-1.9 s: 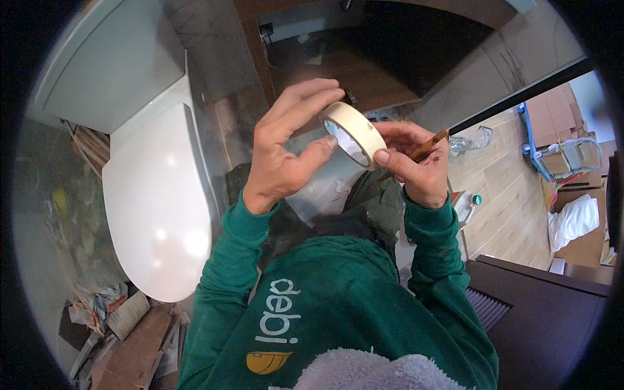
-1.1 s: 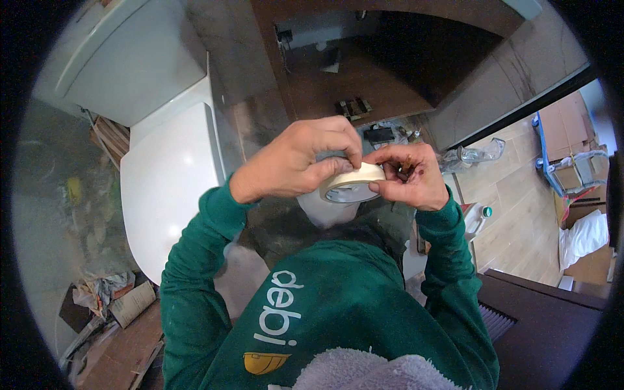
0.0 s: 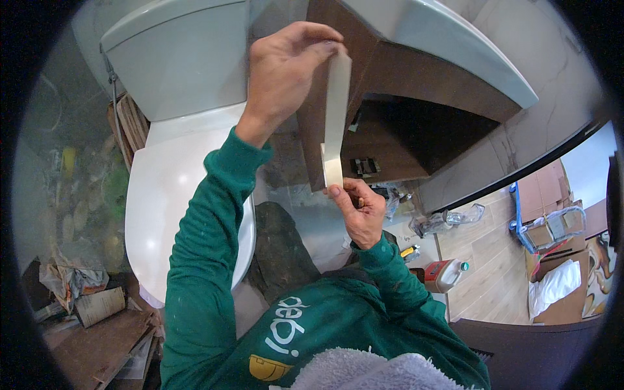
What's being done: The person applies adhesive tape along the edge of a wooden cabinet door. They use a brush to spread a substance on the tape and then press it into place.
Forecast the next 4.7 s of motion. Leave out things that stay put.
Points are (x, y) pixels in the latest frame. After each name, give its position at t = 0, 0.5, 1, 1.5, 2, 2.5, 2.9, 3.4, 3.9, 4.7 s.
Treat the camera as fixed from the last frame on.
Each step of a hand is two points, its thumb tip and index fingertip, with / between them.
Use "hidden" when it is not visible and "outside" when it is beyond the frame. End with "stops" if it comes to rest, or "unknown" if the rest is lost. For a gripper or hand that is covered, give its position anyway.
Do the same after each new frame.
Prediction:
cream masking tape roll: (331, 168) (323, 150) (323, 149) (323, 146) (324, 149) (315, 142) (319, 142) (320, 140) (321, 140) (318, 145)
thin wooden-handled paintbrush: (359, 203) (354, 172) (354, 172) (354, 172) (353, 178) (345, 170) stops
left hand: (330, 46)/(335, 37) (365, 29)/(357, 0) (367, 25)/outside (368, 26)/outside (376, 27)/outside (378, 43)/(359, 19) (371, 38)/(359, 16) (377, 39)/(364, 18) (379, 39)/(366, 20) (367, 56)/(351, 35)
right hand: (332, 187)/(333, 183) (327, 149)/(321, 154) (329, 147)/(323, 150) (328, 146)/(323, 152) (329, 150)/(326, 151) (320, 142)/(318, 146) stops

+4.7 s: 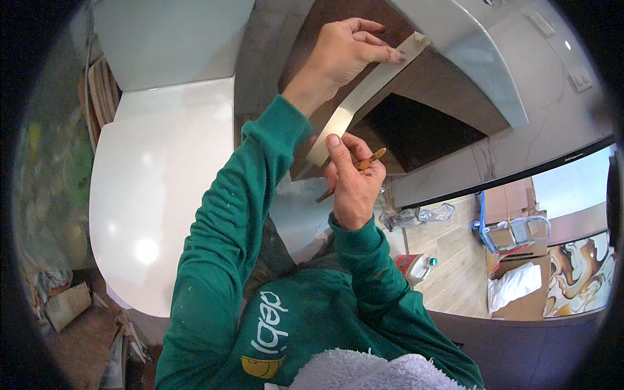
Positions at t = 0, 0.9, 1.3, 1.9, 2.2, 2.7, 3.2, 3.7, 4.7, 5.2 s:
cream masking tape roll: (328, 138) (328, 134) (328, 134) (334, 140) (338, 143) (329, 150) (327, 143) (334, 124) stops
thin wooden-handled paintbrush: (355, 172) (353, 168) (354, 169) (365, 172) (368, 175) (366, 174) (358, 173) (446, 143) (439, 101) (437, 121)
left hand: (398, 57)/(379, 29) (393, 64)/(382, 39) (398, 67)/(383, 42) (402, 56)/(396, 23) (404, 58)/(401, 25) (405, 60)/(428, 16) (374, 92)/(367, 76) (370, 85)/(368, 77) (381, 86)/(374, 80) (382, 87)/(376, 81)
right hand: (334, 135)/(329, 136) (332, 131)/(331, 130) (334, 132)/(333, 130) (344, 135)/(343, 133) (347, 139)/(343, 137) (343, 138)/(341, 136) (337, 137)/(333, 131) (417, 115)/(417, 101) (423, 90)/(408, 59) (424, 112)/(408, 77)

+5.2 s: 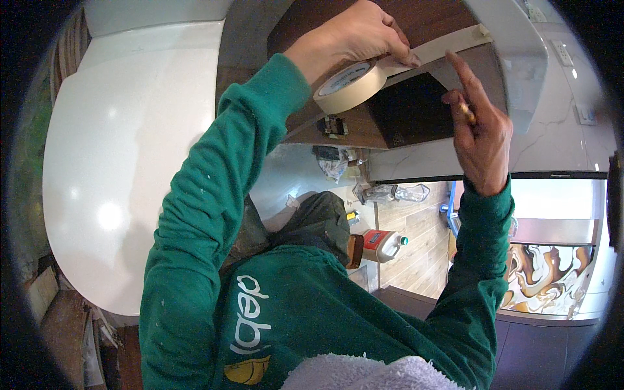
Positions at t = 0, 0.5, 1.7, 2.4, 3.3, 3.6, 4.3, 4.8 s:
cream masking tape roll: (349, 87) (349, 84) (358, 74) (253, 127) (294, 127) (282, 126) (282, 124) (288, 125)
thin wooden-handled paintbrush: (468, 114) (445, 125) (453, 111) (454, 109) (424, 128) (410, 172) (414, 166) (413, 164)
left hand: (411, 60)/(404, 52) (408, 60)/(390, 49) (366, 109)/(347, 84) (262, 105)/(246, 110) (334, 95)/(330, 92) (343, 91)/(335, 95) (353, 90)/(340, 94) (358, 90)/(341, 96)
right hand: (454, 100)/(450, 60) (437, 111)/(433, 68) (427, 89)/(416, 41) (430, 86)/(415, 43) (423, 117)/(406, 70) (405, 162)/(386, 123) (407, 158)/(389, 120) (410, 159)/(390, 119)

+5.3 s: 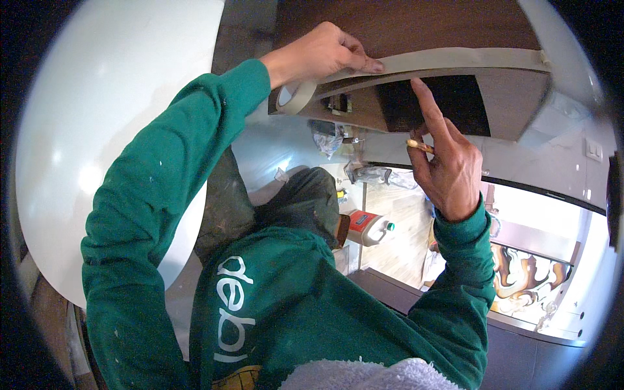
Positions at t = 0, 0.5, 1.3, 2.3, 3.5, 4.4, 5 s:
cream masking tape roll: (294, 97) (292, 93) (302, 97) (280, 38) (273, 78) (309, 92) (378, 136)
thin wooden-handled paintbrush: (431, 150) (444, 133) (460, 147) (465, 147) (445, 137) (496, 142) (560, 216)
left hand: (381, 72)/(359, 71) (372, 60)/(356, 61) (369, 66)/(349, 70) outside (344, 47)/(328, 55) (355, 66)/(344, 68) (383, 104)/(379, 100)
right hand: (422, 143)/(417, 84) (425, 123)/(421, 61) (424, 131)/(443, 69) (443, 127)/(456, 70) (427, 114)/(456, 66) (490, 87)/(509, 98) (576, 159)/(589, 162)

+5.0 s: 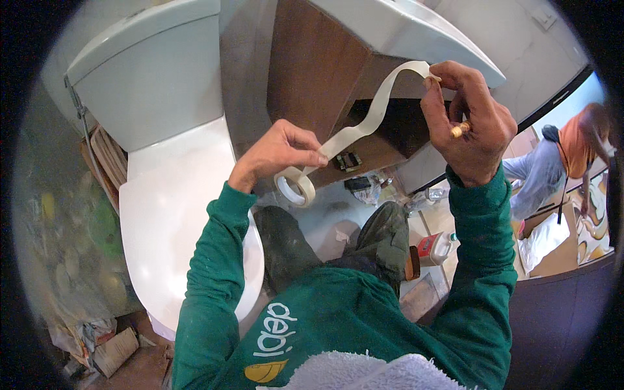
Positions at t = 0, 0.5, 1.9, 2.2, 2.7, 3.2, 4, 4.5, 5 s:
cream masking tape roll: (294, 187) (317, 195) (306, 178) (296, 168) (300, 172) (308, 171) (306, 167) (297, 172) (300, 175)
thin wooden-handled paintbrush: (461, 129) (485, 119) (440, 175) (448, 189) (447, 199) (446, 195) (445, 196) (439, 194) (439, 198)
left hand: (321, 162)/(323, 159) (329, 172)/(333, 166) (332, 77)/(334, 77) (352, 52)/(354, 51) (357, 54)/(358, 51) (356, 55)/(357, 52) (361, 50)/(359, 55) (368, 62)/(342, 80) (352, 83)/(346, 75)
right hand: (431, 77)/(435, 64) (442, 81)/(436, 68) (413, 172)/(413, 161) (425, 187)/(425, 177) (426, 197)/(428, 187) (425, 195)/(426, 187) (424, 196)/(425, 188) (418, 196)/(418, 187) (417, 200)/(418, 191)

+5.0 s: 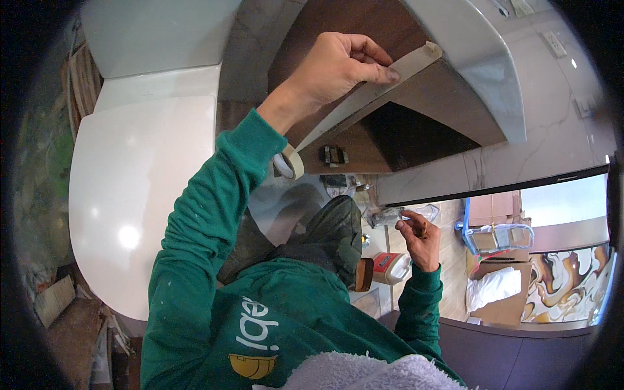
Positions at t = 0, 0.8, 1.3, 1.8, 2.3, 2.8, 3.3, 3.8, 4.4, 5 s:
cream masking tape roll: (289, 163) (285, 159) (296, 164) (291, 159) (285, 160) (278, 163) (284, 161) (282, 164) (281, 160) (276, 164)
thin wooden-handled paintbrush: (422, 229) (420, 233) (418, 232) (419, 229) (414, 230) (416, 226) (416, 228) (415, 228) (408, 219) (396, 161)
left hand: (393, 80)/(388, 69) (399, 80)/(385, 64) (425, 58)/(401, 46) (349, 88)/(348, 77) (325, 118)/(323, 114) (335, 117)/(330, 118) (338, 118)/(333, 120) (340, 116)/(336, 117) stops
right hand: (399, 224)/(403, 214) (398, 225)/(401, 216) (397, 226)/(399, 218) (397, 224)/(400, 214) (390, 226)/(392, 217) (392, 223)/(393, 216) (392, 225)/(392, 217) (390, 224)/(392, 217) (385, 214)/(393, 193) (382, 148)/(364, 106)

